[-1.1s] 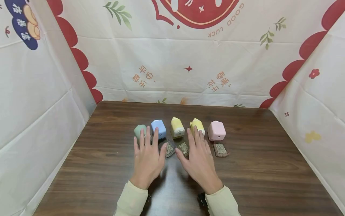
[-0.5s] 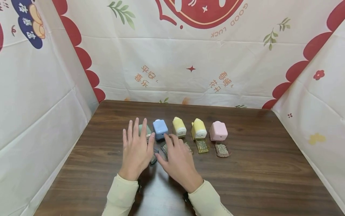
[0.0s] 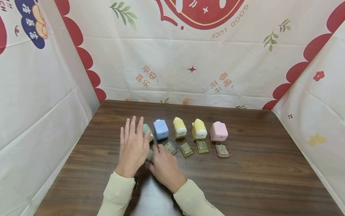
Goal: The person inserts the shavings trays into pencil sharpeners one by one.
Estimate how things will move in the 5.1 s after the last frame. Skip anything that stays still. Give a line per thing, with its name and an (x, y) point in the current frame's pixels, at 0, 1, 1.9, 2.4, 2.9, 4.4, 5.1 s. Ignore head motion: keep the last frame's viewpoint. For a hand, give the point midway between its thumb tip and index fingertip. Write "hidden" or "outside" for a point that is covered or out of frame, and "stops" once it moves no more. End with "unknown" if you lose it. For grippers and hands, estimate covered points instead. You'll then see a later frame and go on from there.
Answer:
dark green translucent shavings tray: (150, 156) (149, 154) (149, 153) (148, 150) (147, 147) stops
left hand: (151, 124) (150, 122) (151, 133) stops

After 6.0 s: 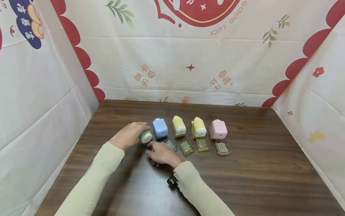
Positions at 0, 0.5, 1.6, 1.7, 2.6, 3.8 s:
left hand: (150, 132) (156, 134) (166, 118) (166, 118) (170, 125) (170, 128)
right hand: (152, 149) (160, 149) (174, 143) (174, 144) (174, 147) (172, 145)

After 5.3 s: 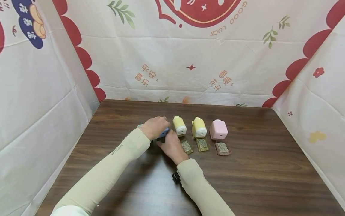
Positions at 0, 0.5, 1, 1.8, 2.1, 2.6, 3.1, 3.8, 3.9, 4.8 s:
left hand: (171, 130) (170, 130) (170, 129) (171, 129) (171, 129) (170, 130) (171, 129) (170, 130) (170, 130) (176, 125)
right hand: (168, 136) (171, 136) (171, 147) (168, 146) (168, 145) (167, 144) (167, 143) (168, 142) (170, 141) (189, 131)

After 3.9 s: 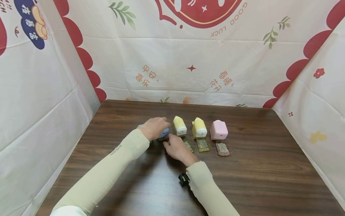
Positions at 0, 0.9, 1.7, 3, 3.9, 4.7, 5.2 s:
yellow translucent shavings tray: (189, 146) (189, 146) (185, 147) (184, 146) (181, 143) (180, 139) (180, 138)
left hand: (170, 130) (177, 126) (180, 122) (188, 129) stops
right hand: (170, 141) (189, 131) (192, 149) (192, 151) (189, 149) (188, 141) (186, 136)

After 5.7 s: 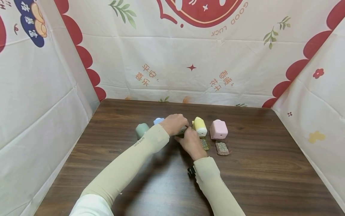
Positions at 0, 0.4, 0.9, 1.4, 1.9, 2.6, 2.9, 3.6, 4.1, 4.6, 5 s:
left hand: (190, 127) (190, 128) (190, 128) (190, 128) (190, 128) (190, 128) (189, 129) (190, 129) (189, 128) (196, 126) (201, 118)
right hand: (186, 133) (189, 134) (192, 147) (190, 146) (190, 145) (189, 144) (188, 143) (188, 142) (195, 142) (212, 138) (209, 147)

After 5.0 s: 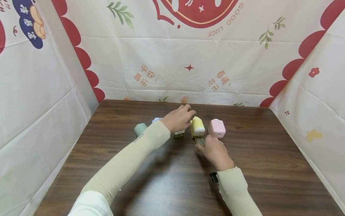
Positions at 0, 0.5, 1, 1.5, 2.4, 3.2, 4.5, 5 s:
left hand: (198, 118) (205, 119) (208, 129) stops
right hand: (207, 146) (207, 145) (207, 144) (206, 145) (204, 140) (206, 135) (205, 148) (204, 148)

